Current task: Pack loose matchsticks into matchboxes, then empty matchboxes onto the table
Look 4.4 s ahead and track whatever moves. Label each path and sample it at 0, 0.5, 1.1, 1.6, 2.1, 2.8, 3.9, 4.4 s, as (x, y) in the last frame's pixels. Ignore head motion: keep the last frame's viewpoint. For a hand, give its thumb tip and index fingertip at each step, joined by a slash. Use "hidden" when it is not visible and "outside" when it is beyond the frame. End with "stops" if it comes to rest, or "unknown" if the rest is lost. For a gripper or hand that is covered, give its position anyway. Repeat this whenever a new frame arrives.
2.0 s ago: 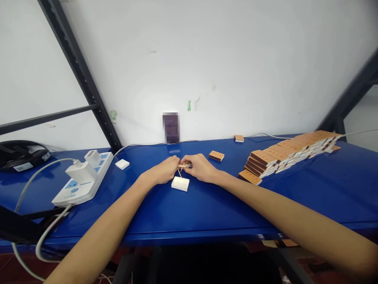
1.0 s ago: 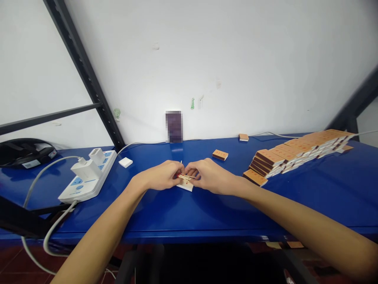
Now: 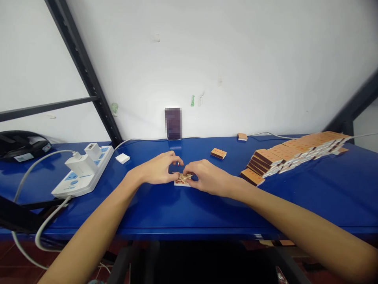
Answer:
single matchstick: hidden hidden (179, 161) (177, 147) (179, 148) hidden hidden hidden
left hand: (179, 175)/(183, 168) (175, 165)/(177, 168) (176, 161)/(175, 165) (172, 150)/(180, 144) (178, 148)/(178, 148) (182, 175)/(183, 174) (181, 177)/(184, 175) (181, 176)/(184, 178)
right hand: (187, 179)/(184, 180) (184, 183)/(179, 174) (186, 183)/(180, 179) (187, 183)/(175, 179) (187, 184)/(178, 175) (195, 177)/(196, 178) (191, 177)/(190, 179) (186, 177)/(186, 175)

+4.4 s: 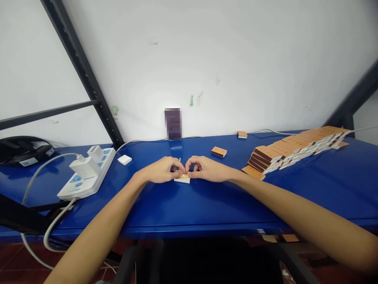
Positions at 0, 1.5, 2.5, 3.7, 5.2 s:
orange matchbox sleeve: (219, 151) (215, 151) (197, 173) (196, 176) (189, 162)
white matchbox tray: (125, 159) (163, 159) (157, 157) (204, 144) hidden
left hand: (183, 175)/(185, 178) (167, 147)/(169, 162) (186, 181)/(184, 175) (203, 145)/(203, 139) (186, 166)/(187, 161)
right hand: (188, 176)/(187, 174) (216, 148)/(218, 144) (200, 180)/(193, 172) (194, 185)/(188, 175) (207, 146)/(208, 141)

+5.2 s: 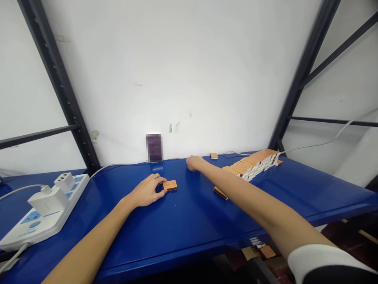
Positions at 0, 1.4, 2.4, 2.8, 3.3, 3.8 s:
orange matchbox sleeve: (170, 185) (160, 171) (173, 177) (173, 175) (185, 172) (183, 171)
left hand: (167, 189)/(168, 184) (159, 176)/(157, 169) (170, 176)/(169, 178) (168, 178)/(170, 175) stops
right hand: (187, 168)/(188, 164) (162, 171)/(165, 170) (179, 177)/(175, 176) (178, 176)/(174, 176) (192, 175)/(186, 172) (190, 177)/(183, 171)

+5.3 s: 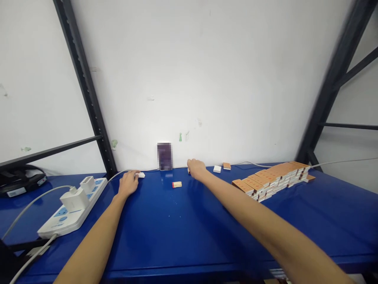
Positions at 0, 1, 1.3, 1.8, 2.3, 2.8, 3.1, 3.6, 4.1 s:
white matchbox tray: (141, 174) (132, 178) stops
orange matchbox sleeve: (241, 185) (234, 179) (185, 175) (171, 174) (163, 173) (172, 177) (176, 176) (177, 177) (170, 174)
left hand: (137, 174)/(140, 172) (157, 172)/(159, 168) (175, 178)/(179, 171) (173, 179)/(171, 169) (163, 178)/(164, 169) (171, 182)/(173, 172) (175, 181)/(176, 172) (177, 182)/(177, 173) (168, 177)/(168, 176)
right hand: (191, 171)/(189, 166) (240, 193)/(223, 178) (182, 187)/(181, 171) (178, 184)/(176, 170) (189, 172)/(189, 169) (176, 175)/(178, 174) (181, 175)/(182, 176) (182, 176)/(182, 177) (172, 173)/(173, 173)

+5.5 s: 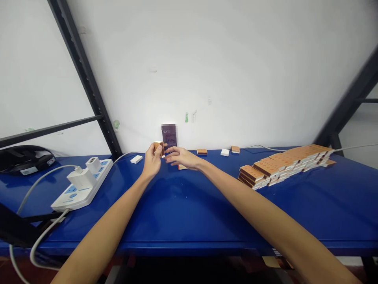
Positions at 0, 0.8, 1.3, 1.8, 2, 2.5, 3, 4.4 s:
orange matchbox sleeve: (159, 148) (167, 164) (163, 164) (154, 163) (154, 160) (135, 147) hidden (207, 158)
white matchbox tray: (158, 143) (173, 164) (170, 164) (167, 164) (168, 163) (156, 158) hidden (140, 165)
left hand: (162, 145)/(165, 145) (167, 166)/(168, 160) (163, 165)/(163, 160) (156, 165)/(155, 158) (155, 161)/(153, 156) (130, 144)/(136, 146) unknown
right hand: (167, 160)/(166, 153) (173, 169)/(172, 162) (172, 168)/(172, 163) (172, 168)/(172, 164) (172, 168)/(172, 163) (161, 163)/(161, 157) (163, 160)/(161, 161) (244, 198)/(236, 188)

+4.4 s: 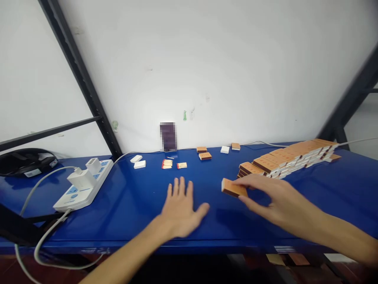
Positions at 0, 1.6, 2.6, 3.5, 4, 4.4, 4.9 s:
orange matchbox sleeve: (234, 189) (191, 166) (176, 160) (172, 158) (173, 161) (169, 168) (179, 165)
white matchbox tray: (223, 185) (186, 170) (173, 156) hidden hidden (162, 169) (166, 167)
right hand: (242, 196)/(234, 186) (197, 163)/(195, 162) (173, 167)/(176, 155) (178, 155)/(180, 156) (178, 160)/(176, 153) (174, 172)/(169, 165) (184, 167)/(178, 161)

